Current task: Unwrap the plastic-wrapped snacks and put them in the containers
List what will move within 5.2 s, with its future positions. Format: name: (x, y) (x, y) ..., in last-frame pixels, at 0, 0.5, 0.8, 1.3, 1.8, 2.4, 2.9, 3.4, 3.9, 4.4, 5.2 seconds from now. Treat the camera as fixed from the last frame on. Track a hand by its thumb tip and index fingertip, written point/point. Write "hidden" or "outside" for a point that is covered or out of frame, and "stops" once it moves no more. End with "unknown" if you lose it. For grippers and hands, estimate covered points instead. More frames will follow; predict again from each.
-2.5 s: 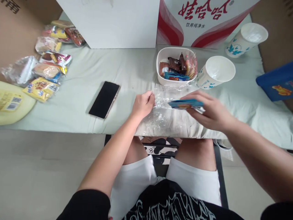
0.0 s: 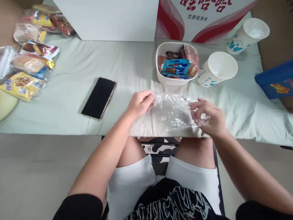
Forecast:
clear plastic wrap: (176, 111) (163, 114) (163, 107) (160, 116) (169, 124) (165, 122) (172, 114) (165, 120) (166, 117) (169, 126) (170, 106)
left hand: (154, 95)/(153, 103) (149, 87)/(146, 90) (157, 113)/(156, 106) (148, 132)/(148, 135) (138, 130)/(134, 133) (135, 125)/(133, 127) (141, 118)/(135, 121) (137, 118)/(135, 120) (134, 109)/(133, 108) (147, 114)/(149, 106) (167, 111)/(163, 109)
right hand: (192, 112)/(198, 118) (193, 125)/(195, 132) (192, 128)/(191, 127) (193, 127)/(191, 127) (196, 129)/(196, 131) (190, 121)/(196, 128) (208, 120)/(203, 122) (192, 117)/(192, 116) (191, 122)/(194, 108) (190, 133)/(196, 111) (169, 112)/(173, 110)

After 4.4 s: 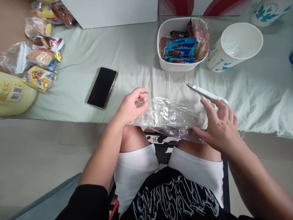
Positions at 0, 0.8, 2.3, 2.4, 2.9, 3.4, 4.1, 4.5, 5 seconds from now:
clear plastic wrap: (169, 116) (170, 95) (166, 100) (169, 97) (169, 99) (177, 90) (178, 90) (186, 92) hidden
left hand: (147, 104)/(149, 95) (166, 100)/(163, 98) (156, 99)/(150, 81) (160, 99)/(157, 91) (160, 96)/(156, 94) (170, 87)/(166, 79) (181, 89)/(175, 88) (177, 91)/(175, 89) (169, 85)/(168, 87)
right hand: (193, 124)/(200, 100) (169, 101)/(174, 99) (175, 98)/(186, 77) (177, 97)/(187, 78) (181, 96)/(178, 95) (192, 89)/(192, 92) (182, 90)/(186, 85) (191, 95)/(191, 90) (222, 53)/(223, 52)

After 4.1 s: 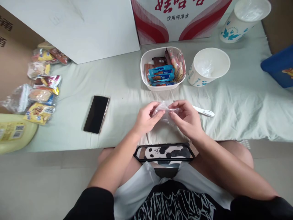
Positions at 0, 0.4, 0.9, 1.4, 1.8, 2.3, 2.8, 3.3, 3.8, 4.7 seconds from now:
clear plastic wrap: (166, 111) (173, 112) hidden hidden hidden hidden hidden hidden hidden hidden
blue and orange snack packets: (41, 95) (41, 95) (41, 95) (41, 95) (41, 95) (46, 99) (109, 66) (137, 90) (147, 98) (146, 102)
clear plastic wrap: (41, 95) (41, 95) (41, 95) (41, 95) (41, 95) (43, 99) (111, 69) (137, 91) (146, 99) (145, 103)
white utility knife: (201, 111) (201, 111) (201, 111) (201, 111) (201, 111) (201, 111) (201, 111) (201, 111) (175, 107) (176, 102)
left hand: (167, 112)/(163, 108) (164, 114)/(163, 110) (156, 109)/(156, 109) (134, 104)/(134, 104) (57, 106)/(64, 109) (87, 102)/(92, 100) (101, 86)/(112, 96) (136, 95)/(126, 83) (151, 109)/(136, 93) (148, 113)/(134, 97)
right hand: (169, 112)/(172, 106) (177, 115)/(177, 110) (201, 71)/(201, 71) (177, 44)/(180, 43) (82, 92)/(77, 90) (57, 99)/(49, 105) (110, 77)/(108, 72) (178, 105)/(177, 100) (174, 111)/(171, 110) (177, 103)/(174, 101)

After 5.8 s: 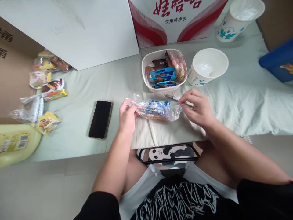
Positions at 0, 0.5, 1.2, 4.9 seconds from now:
blue and orange snack packets: (157, 109) (159, 104) (162, 112) (149, 54)
clear plastic wrap: (153, 109) (158, 106) (159, 123) (150, 114)
left hand: (138, 107)/(134, 105) (144, 110)/(143, 104) (141, 122)/(139, 126) (131, 103)/(130, 108)
right hand: (182, 103)/(176, 105) (176, 109)/(172, 99) (184, 125)/(176, 125) (147, 59)/(152, 56)

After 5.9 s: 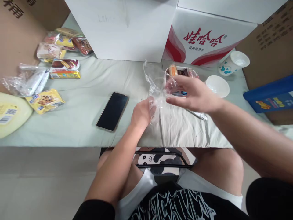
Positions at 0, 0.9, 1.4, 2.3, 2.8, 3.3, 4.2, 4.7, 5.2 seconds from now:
clear plastic wrap: (157, 92) (181, 117) (181, 113) (178, 118) (182, 117) (188, 113) (189, 117) (185, 117) (187, 118)
left hand: (155, 105)/(154, 108) (162, 114)/(157, 104) (164, 105)/(157, 104) (160, 103)/(154, 97) (160, 109)/(156, 104) (163, 106)/(158, 104) (166, 113)/(161, 105) (157, 98)/(158, 103) (150, 97)/(150, 100)
right hand: (167, 90)/(168, 89) (213, 100)/(213, 103) (206, 111)/(202, 108) (200, 109)/(200, 112) (201, 107)/(202, 111) (216, 108)/(211, 110) (210, 112)/(210, 114) (211, 111)/(210, 112) (220, 109)/(215, 110)

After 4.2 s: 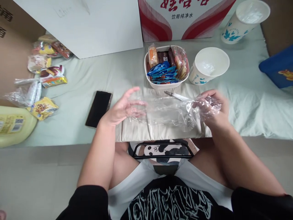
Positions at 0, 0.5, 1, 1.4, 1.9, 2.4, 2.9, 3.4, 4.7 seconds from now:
clear plastic wrap: (169, 109) (166, 108) (169, 109) (158, 106) (157, 130) (163, 109) (164, 113) (159, 117) (157, 117)
left hand: (139, 108)/(140, 98) (130, 92)/(138, 96) (125, 91)/(127, 95) (133, 102)/(129, 92) (148, 115)/(149, 107) (160, 111)/(161, 106) (150, 97)/(154, 99) (150, 103)/(148, 105) (156, 107)/(151, 104)
right hand: (194, 99)/(198, 101) (196, 97)/(198, 99) (205, 94)/(204, 95) (192, 103)/(197, 97) (168, 122)/(163, 112) (165, 110)/(171, 110) (167, 107)/(173, 108) (166, 109)/(171, 110) (170, 109)/(174, 109)

